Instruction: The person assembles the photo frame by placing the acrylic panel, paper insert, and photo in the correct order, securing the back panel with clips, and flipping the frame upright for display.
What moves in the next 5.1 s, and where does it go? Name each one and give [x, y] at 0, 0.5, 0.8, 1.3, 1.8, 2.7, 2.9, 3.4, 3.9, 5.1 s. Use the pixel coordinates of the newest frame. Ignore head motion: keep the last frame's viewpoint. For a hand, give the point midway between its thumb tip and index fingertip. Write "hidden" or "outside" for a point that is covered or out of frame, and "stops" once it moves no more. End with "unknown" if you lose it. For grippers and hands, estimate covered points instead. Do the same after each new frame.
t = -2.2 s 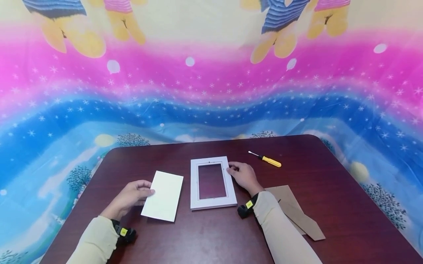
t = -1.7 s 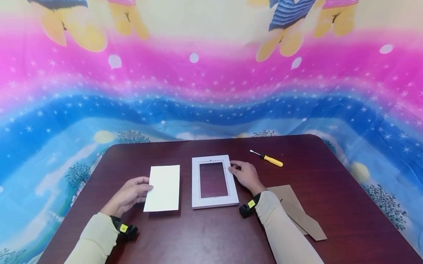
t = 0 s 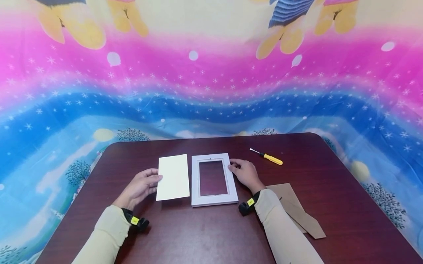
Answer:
white photo card: [173, 177] [177, 175] [179, 174] [184, 173] [188, 171] [195, 171] [196, 171] [199, 171] [203, 170] [207, 172]
left hand: [164, 175] [168, 173] [170, 172] [174, 171] [179, 169] [185, 168] [185, 169] [189, 168] [193, 167] [198, 168]

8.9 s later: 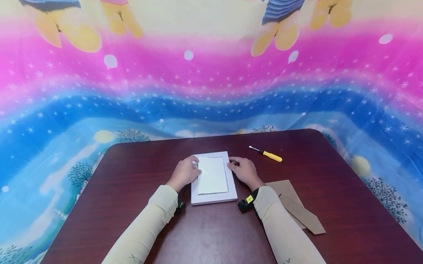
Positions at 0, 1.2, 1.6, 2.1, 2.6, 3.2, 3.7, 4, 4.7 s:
left hand: [202, 167] [201, 167] [202, 169] [214, 181] [216, 191] [215, 190] [216, 185] stops

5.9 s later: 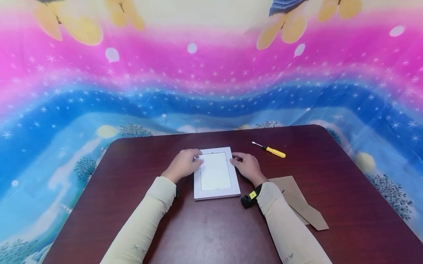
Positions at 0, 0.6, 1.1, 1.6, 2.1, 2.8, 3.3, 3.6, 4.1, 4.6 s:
left hand: [205, 158] [197, 151] stops

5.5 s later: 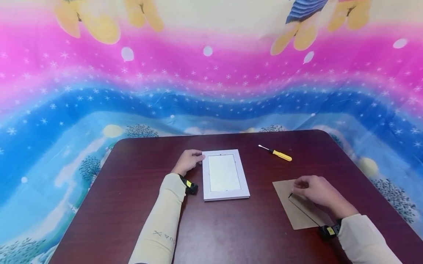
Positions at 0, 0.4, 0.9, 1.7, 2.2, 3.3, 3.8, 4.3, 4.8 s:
brown back panel with stand: [298, 203] [298, 203] [298, 203] [298, 203] [295, 209] [288, 195] stops
right hand: [295, 188] [296, 194] [302, 205] [306, 206] [306, 206] [295, 195] [293, 193] [290, 189] [291, 182]

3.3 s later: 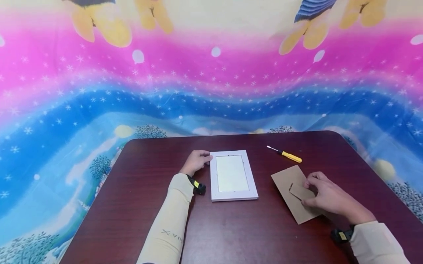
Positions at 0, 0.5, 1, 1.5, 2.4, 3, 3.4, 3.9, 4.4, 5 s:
brown back panel with stand: [298, 194] [296, 193] [295, 194] [293, 192] [293, 184] [292, 180] [292, 177] [286, 172] [280, 169] [269, 167]
right hand: [305, 197] [304, 196] [300, 192] [301, 184] [304, 174] [306, 169] [305, 166] [301, 163] [294, 160] [283, 157]

